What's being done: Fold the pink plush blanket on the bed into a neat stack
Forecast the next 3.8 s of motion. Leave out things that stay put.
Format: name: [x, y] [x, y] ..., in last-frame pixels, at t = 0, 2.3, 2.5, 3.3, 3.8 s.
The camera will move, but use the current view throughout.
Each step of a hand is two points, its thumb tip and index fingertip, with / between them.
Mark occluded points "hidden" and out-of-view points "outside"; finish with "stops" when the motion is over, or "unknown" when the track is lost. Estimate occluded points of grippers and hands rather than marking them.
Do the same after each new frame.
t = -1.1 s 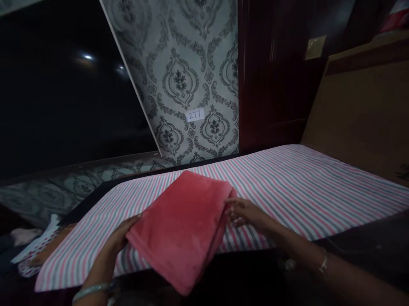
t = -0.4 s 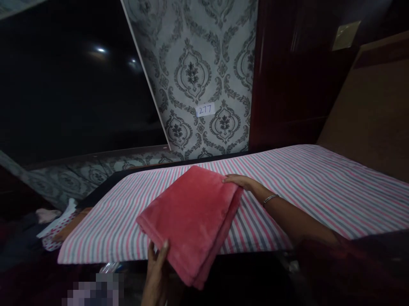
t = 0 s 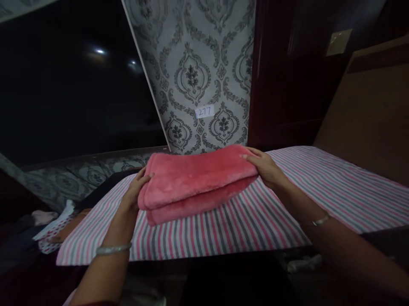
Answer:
pink plush blanket: [198, 178] [213, 201] stops
left hand: [158, 175]/[154, 167] [177, 178]/[174, 182] [181, 178]/[177, 182] [173, 214]/[168, 215] [171, 218]/[167, 216]
right hand: [239, 158]/[237, 152] [238, 171]/[238, 172] [242, 177]/[240, 183] [255, 204]/[258, 204] [255, 207]/[258, 197]

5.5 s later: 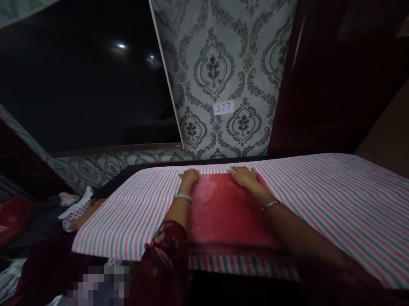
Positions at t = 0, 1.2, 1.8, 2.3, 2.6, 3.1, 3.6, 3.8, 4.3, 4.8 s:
pink plush blanket: [228, 208] [227, 212] [226, 210] [225, 209] [226, 209] [227, 206] [235, 198] [232, 212] [232, 213] [232, 216]
right hand: [231, 172]/[233, 172] [232, 186]/[235, 175] [237, 214]/[234, 199] [268, 250]/[261, 220] [280, 253]/[272, 224] [295, 238]/[280, 217] [285, 144]/[279, 134] [265, 172]/[262, 168] [226, 182]/[226, 175] [247, 182]/[249, 175]

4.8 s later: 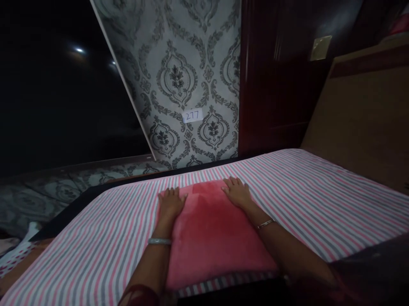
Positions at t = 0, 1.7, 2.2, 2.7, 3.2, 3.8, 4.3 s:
pink plush blanket: [211, 227] [206, 210] [206, 220] [205, 221] [204, 223] stops
left hand: [186, 194]/[179, 189] [143, 223]/[147, 218] [186, 237]/[179, 216] [178, 239]/[171, 220] [202, 265]/[212, 242] [153, 258]/[146, 240] unknown
right hand: [222, 188]/[223, 180] [257, 205]/[250, 204] [227, 231]/[223, 210] [233, 231]/[226, 214] [230, 264]/[217, 242] [273, 244]/[265, 225] [265, 239]/[260, 221]

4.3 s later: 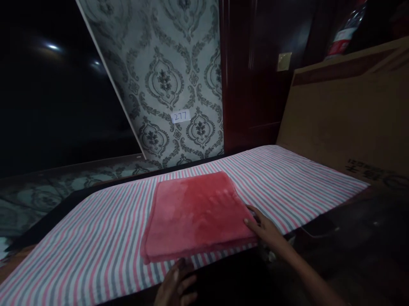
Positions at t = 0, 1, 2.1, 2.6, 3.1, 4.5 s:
pink plush blanket: [196, 212] [195, 232] [194, 221] [191, 225] [188, 226] [188, 223]
right hand: [243, 217]/[241, 205] [203, 192]/[203, 184] [208, 193]/[208, 199] [203, 195]/[204, 191] [168, 197]/[168, 188] [169, 188]/[166, 179]

